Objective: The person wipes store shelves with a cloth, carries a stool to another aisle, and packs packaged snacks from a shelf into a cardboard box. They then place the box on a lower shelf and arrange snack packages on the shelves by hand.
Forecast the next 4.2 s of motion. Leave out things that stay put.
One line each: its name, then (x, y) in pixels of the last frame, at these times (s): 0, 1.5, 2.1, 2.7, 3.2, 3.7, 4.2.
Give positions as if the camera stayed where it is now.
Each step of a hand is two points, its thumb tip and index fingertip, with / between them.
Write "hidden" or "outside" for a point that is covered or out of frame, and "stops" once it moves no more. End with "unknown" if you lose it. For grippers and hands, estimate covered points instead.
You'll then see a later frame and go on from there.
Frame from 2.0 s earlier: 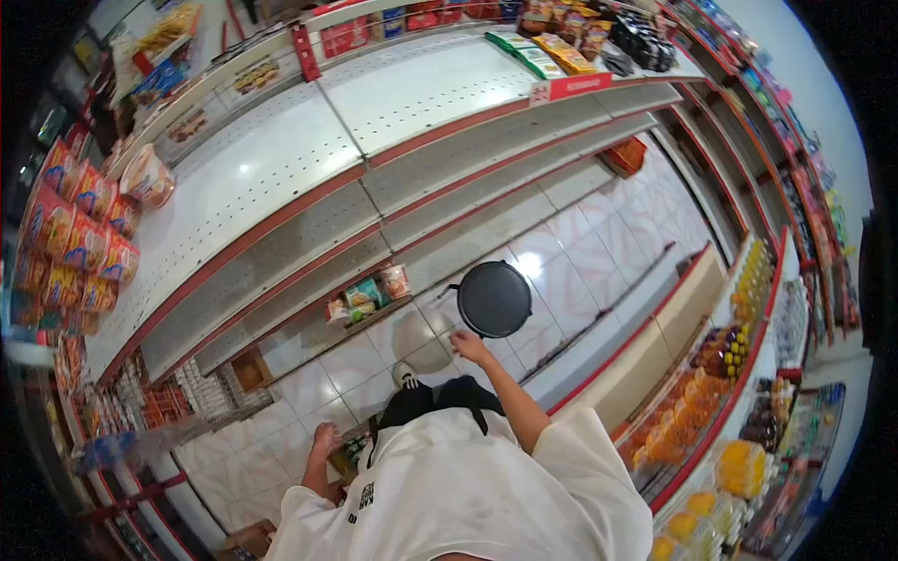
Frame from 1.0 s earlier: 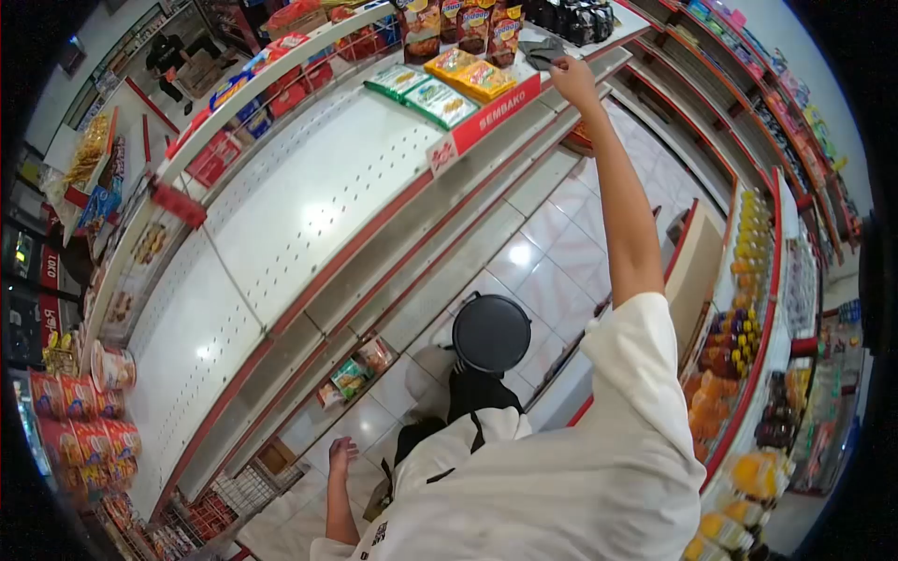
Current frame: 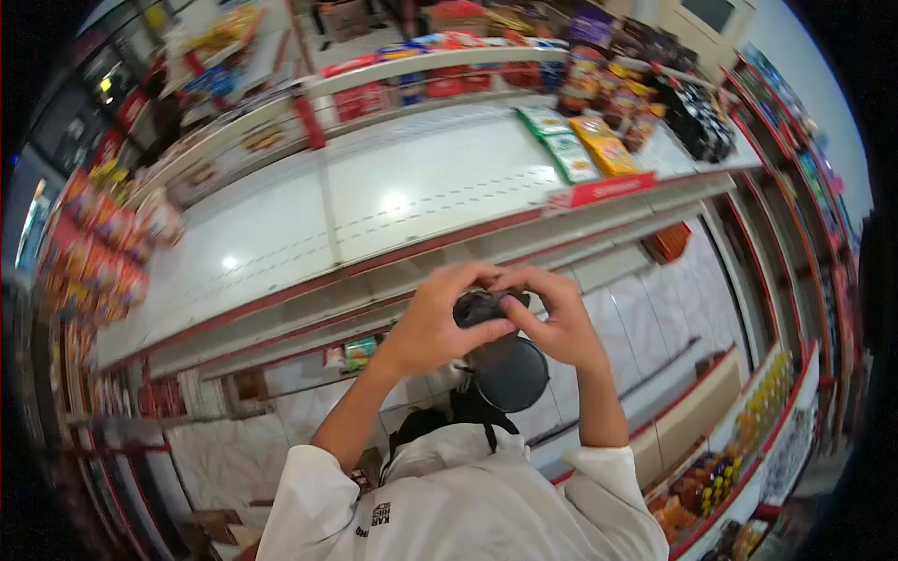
dark grey cloth: (484, 307) (357, 227) (371, 208) (272, 198) (195, 235) (291, 195) (300, 191)
white instant noodle cup: (160, 219) (160, 219) (154, 216) (195, 409) (220, 460) (245, 454) (265, 440)
left hand: (498, 324)/(495, 271) (254, 255)/(234, 246) (170, 213)/(136, 222) (205, 436)/(167, 414) (228, 470)/(196, 463) (254, 469)/(220, 456) (275, 457)/(237, 438)
right hand: (504, 317)/(498, 303) (345, 217)/(335, 195) (350, 204)/(349, 181) (253, 189)/(274, 168) (189, 242)/(191, 216) (286, 197)/(287, 182) (291, 190)/(296, 170)

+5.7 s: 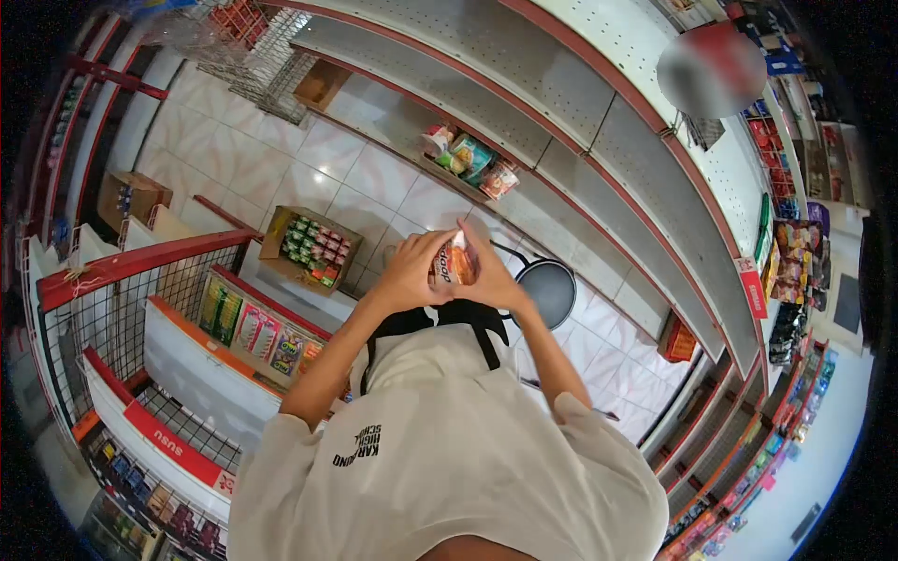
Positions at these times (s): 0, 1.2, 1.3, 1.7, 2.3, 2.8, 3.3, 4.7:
dark grey cloth: (702, 129) (702, 129) (702, 129) (702, 129) (702, 129) (702, 129) (702, 129) (651, 65)
white instant noodle cup: (455, 262) (454, 174) (452, 178) (489, 174) (492, 162) (496, 161) (499, 174) (499, 174)
left hand: (449, 296)/(451, 230) (399, 275)/(396, 270) (401, 274)/(398, 270) (401, 274)/(399, 269) (412, 283)/(410, 279) (413, 286)/(411, 281) (413, 273)/(412, 268) (593, 4)/outside
right hand: (446, 291)/(461, 225) (470, 169)/(461, 173) (466, 171)/(462, 176) (489, 168)/(510, 172) (480, 156)/(507, 159) (486, 150)/(506, 153) (486, 231)/(486, 220) (650, 60)/(649, 37)

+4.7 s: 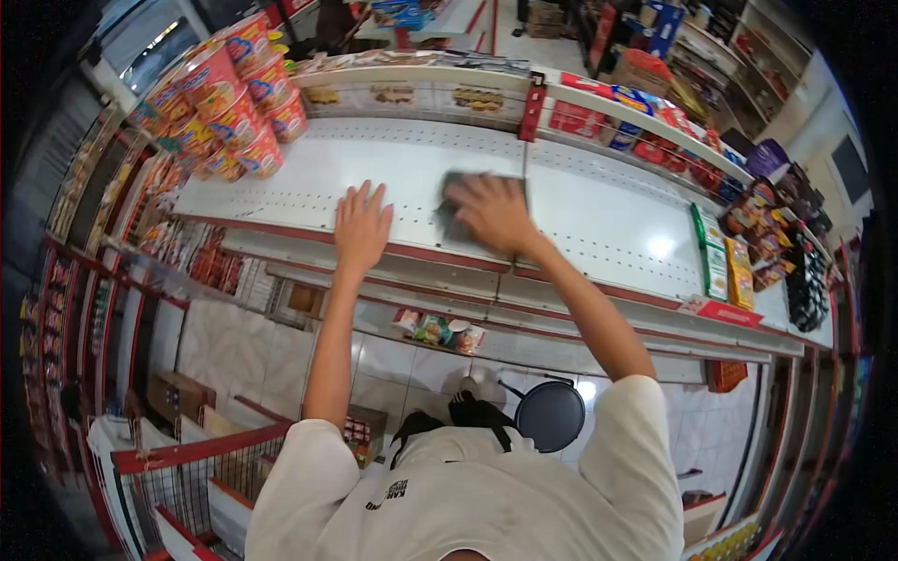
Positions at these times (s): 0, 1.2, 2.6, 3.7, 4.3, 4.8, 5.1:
dark grey cloth: (477, 209) (350, 139) (206, 208) (510, 435) (515, 488) (561, 441) (594, 438)
round black stool: (549, 415) (549, 415) (549, 415) (549, 415) (549, 415) (564, 409) (605, 406)
left hand: (389, 209)/(381, 187) (303, 349)/(304, 342) (297, 361)/(298, 361) (410, 378)/(413, 376) (421, 413)/(417, 415) (400, 391)/(394, 393) (427, 391)/(423, 393)
right hand: (463, 215)/(457, 189) (322, 145)/(328, 128) (195, 227)/(183, 216) (546, 436)/(531, 426) (539, 491)/(535, 486) (585, 429)/(575, 431) (620, 428)/(610, 430)

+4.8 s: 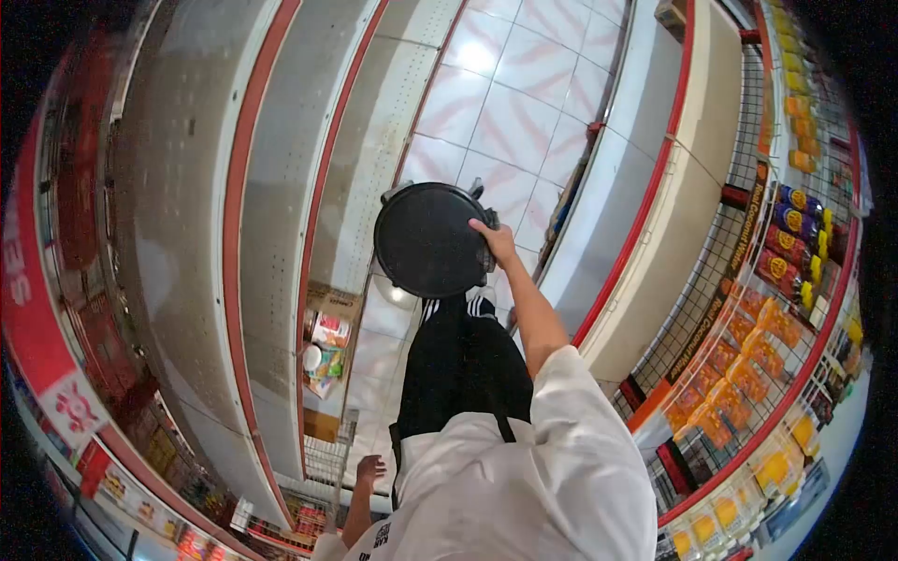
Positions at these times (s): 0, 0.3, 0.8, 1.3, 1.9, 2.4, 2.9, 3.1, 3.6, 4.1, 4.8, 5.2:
dark grey cloth: (490, 241) (502, 201) (704, 111) hidden hidden hidden hidden hidden hidden hidden hidden hidden
round black stool: (432, 240) (439, 185) (661, 26) hidden hidden hidden hidden hidden hidden hidden hidden hidden
left hand: (374, 456)/(378, 455) (373, 436)/(378, 436) (378, 270)/(388, 273) (516, 117)/(513, 126) unknown
right hand: (474, 221)/(476, 228) (489, 177)/(488, 185) (701, 70)/(684, 68) unknown

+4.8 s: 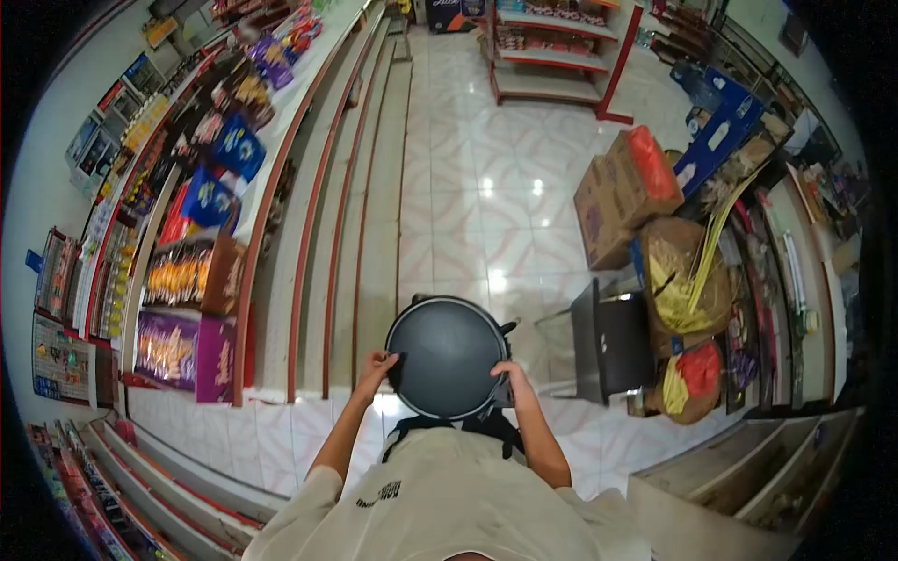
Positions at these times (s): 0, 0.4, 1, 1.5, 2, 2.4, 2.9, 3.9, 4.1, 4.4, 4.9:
dark grey cloth: (500, 393) (527, 301) (524, 183) (565, 166) (564, 199) (529, 214) (528, 188) (584, 171) (572, 149) (528, 117) (482, 221)
round black stool: (446, 358) (463, 286) (462, 181) (471, 142) (462, 132) (456, 128) (447, 125) stops
left hand: (394, 357)/(386, 351) (403, 287)/(414, 290) (415, 178)/(424, 182) (438, 131)/(442, 141) (436, 122)/(439, 131) (436, 120)/(441, 127) (442, 124)/(443, 129) (529, 118)/(526, 126) (520, 116)/(517, 123) (542, 117)/(533, 122) (484, 223)/(478, 226)
right hand: (499, 366)/(495, 368) (513, 277)/(509, 281) (530, 169)/(523, 178) (556, 155)/(564, 169) (556, 191)/(562, 207) (525, 206)/(524, 222) (524, 181)/(522, 194) (580, 169)/(583, 176) (572, 148)/(573, 153) (529, 119)/(524, 122) (483, 215)/(474, 216)

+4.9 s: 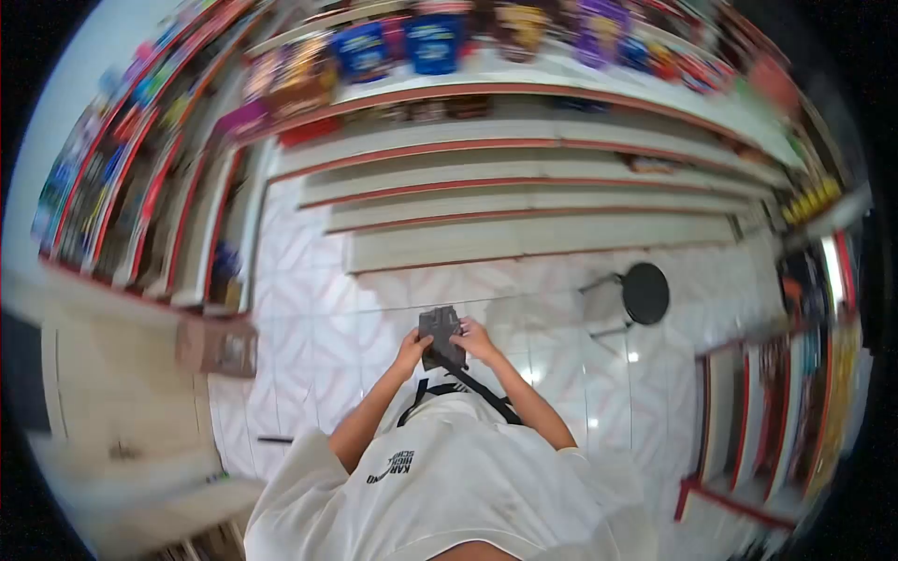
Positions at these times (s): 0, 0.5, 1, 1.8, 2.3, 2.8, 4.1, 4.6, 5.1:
dark grey cloth: (442, 337) (303, 315) (263, 371) (221, 197) (234, 139) (277, 73) (361, 80) (382, 89) (377, 96)
left hand: (432, 338)/(433, 331) (297, 320)/(297, 319) (258, 372)/(257, 376) (221, 203)/(224, 204) (225, 135)/(228, 137) (269, 75)/(273, 75) (370, 80)/(374, 75) (374, 92)/(379, 91) (380, 94)/(390, 88)
right hand: (453, 338)/(455, 328) (415, 303)/(415, 298) (311, 271)/(313, 274) (216, 190)/(219, 198) (246, 136)/(251, 139) (284, 75)/(276, 77) (366, 79)/(364, 82) (384, 85)/(384, 91) (378, 93)/(377, 99)

